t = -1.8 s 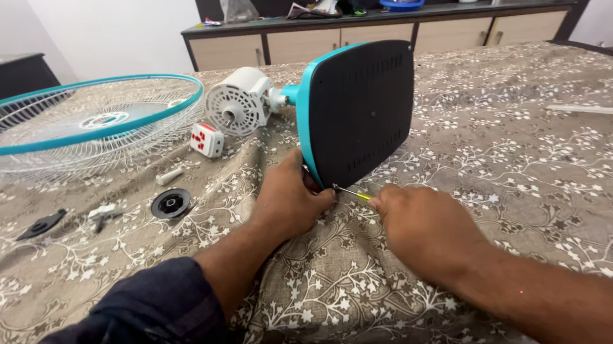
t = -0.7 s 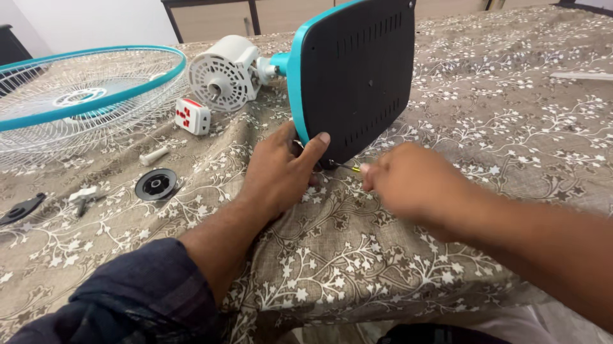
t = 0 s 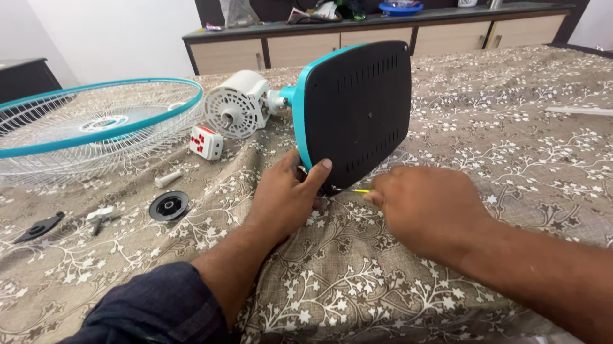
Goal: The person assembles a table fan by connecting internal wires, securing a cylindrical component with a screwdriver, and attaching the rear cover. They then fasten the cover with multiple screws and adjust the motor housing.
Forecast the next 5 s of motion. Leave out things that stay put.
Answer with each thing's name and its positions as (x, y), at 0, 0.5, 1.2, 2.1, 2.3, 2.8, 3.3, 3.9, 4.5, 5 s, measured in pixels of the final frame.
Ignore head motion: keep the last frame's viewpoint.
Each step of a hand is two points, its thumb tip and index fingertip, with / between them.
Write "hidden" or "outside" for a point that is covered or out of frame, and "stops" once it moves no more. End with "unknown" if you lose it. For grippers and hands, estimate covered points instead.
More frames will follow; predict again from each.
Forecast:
teal table fan body with white motor: (326, 105) (328, 106) (328, 106) (338, 95) (339, 100) (346, 89) (357, 88) (400, 115) (400, 127) (381, 121)
yellow screwdriver: (363, 192) (360, 196) (464, 191) (468, 220) (470, 222) (521, 49) (516, 37) outside (505, 114) (221, 200)
left hand: (327, 163)/(319, 162) (325, 164)/(313, 164) (342, 186)/(323, 180) (235, 133)/(213, 117) (231, 139)/(216, 132) (246, 127)/(213, 135) (246, 122)/(221, 140) (275, 174)/(255, 195) (275, 179)/(267, 210) (111, 231)/(102, 233)
right hand: (372, 197)/(392, 206) (364, 194)/(376, 214) (467, 203)/(484, 207) (457, 226)/(487, 241) (460, 235)/(493, 251) (429, 109)/(507, 66) (445, 83)/(508, 43) (521, 121)/(551, 75) (464, 134)/(486, 112) (248, 230)/(237, 212)

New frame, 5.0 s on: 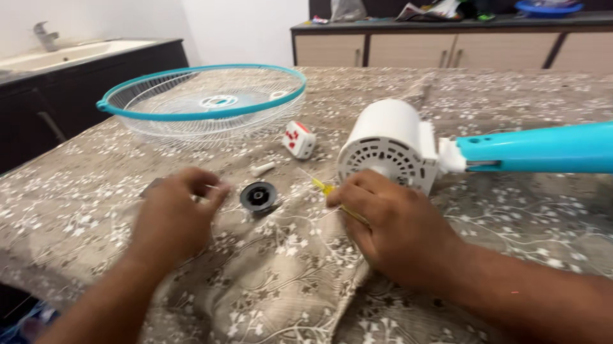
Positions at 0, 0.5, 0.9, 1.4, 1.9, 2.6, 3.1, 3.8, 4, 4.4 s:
teal table fan body with white motor: (536, 150) (536, 150) (536, 150) (536, 150) (536, 150) (557, 116) (538, 115) (525, 122) (524, 123) (518, 128)
yellow screwdriver: (326, 188) (318, 201) (319, 201) (481, 120) (561, 66) (558, 91) (536, 82) (520, 79) stops
white-headed wing screw: (216, 181) (211, 177) (227, 167) (279, 103) (414, 26) hidden hidden hidden hidden hidden
left hand: (226, 191)/(218, 190) (201, 193)/(189, 197) (206, 187)/(200, 199) (251, 119)/(273, 121) outside/(416, 18) (491, 163)/(458, 133) (480, 157)/(451, 127) (481, 153)/(443, 129) (480, 155)/(442, 130) (474, 153)/(441, 127)
right hand: (345, 226)/(337, 204) (328, 229)/(331, 205) (324, 237)/(323, 225) (503, 111)/(489, 116) outside/(598, 46) (587, 53)/(563, 73) (554, 48)/(537, 74) (540, 26)/(522, 50) (533, 25)/(517, 47) (538, 16)/(519, 44)

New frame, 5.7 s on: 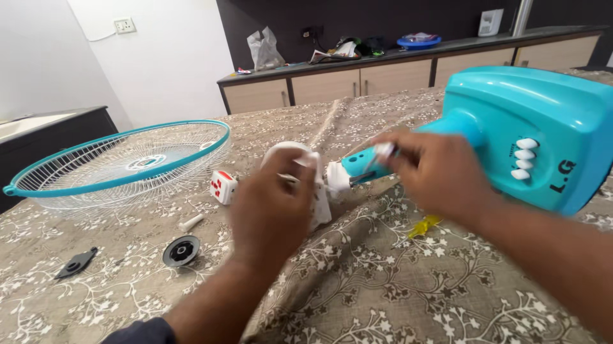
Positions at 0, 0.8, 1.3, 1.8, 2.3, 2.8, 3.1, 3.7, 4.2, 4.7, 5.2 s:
teal table fan body with white motor: (436, 132) (394, 172) (400, 169) (401, 175) (395, 166) (395, 166) (397, 172) (397, 178) (395, 178) (389, 182) (395, 176)
white-headed wing screw: (383, 152) (362, 157) (371, 154) (374, 157) (377, 159) (371, 158) (368, 154) (372, 160) stops
left hand: (312, 168)/(299, 164) (295, 220)/(251, 176) (304, 227)/(259, 174) (308, 225)/(262, 178) stops
right hand: (385, 161)/(379, 145) (368, 158)/(359, 153) (366, 140)/(368, 128) (381, 171)/(412, 158) (382, 199)/(353, 157) (388, 194)/(378, 153) (388, 191)/(384, 169) (377, 174)/(378, 158) (376, 169)/(385, 150) (361, 166)/(378, 155) (373, 170)/(348, 159)

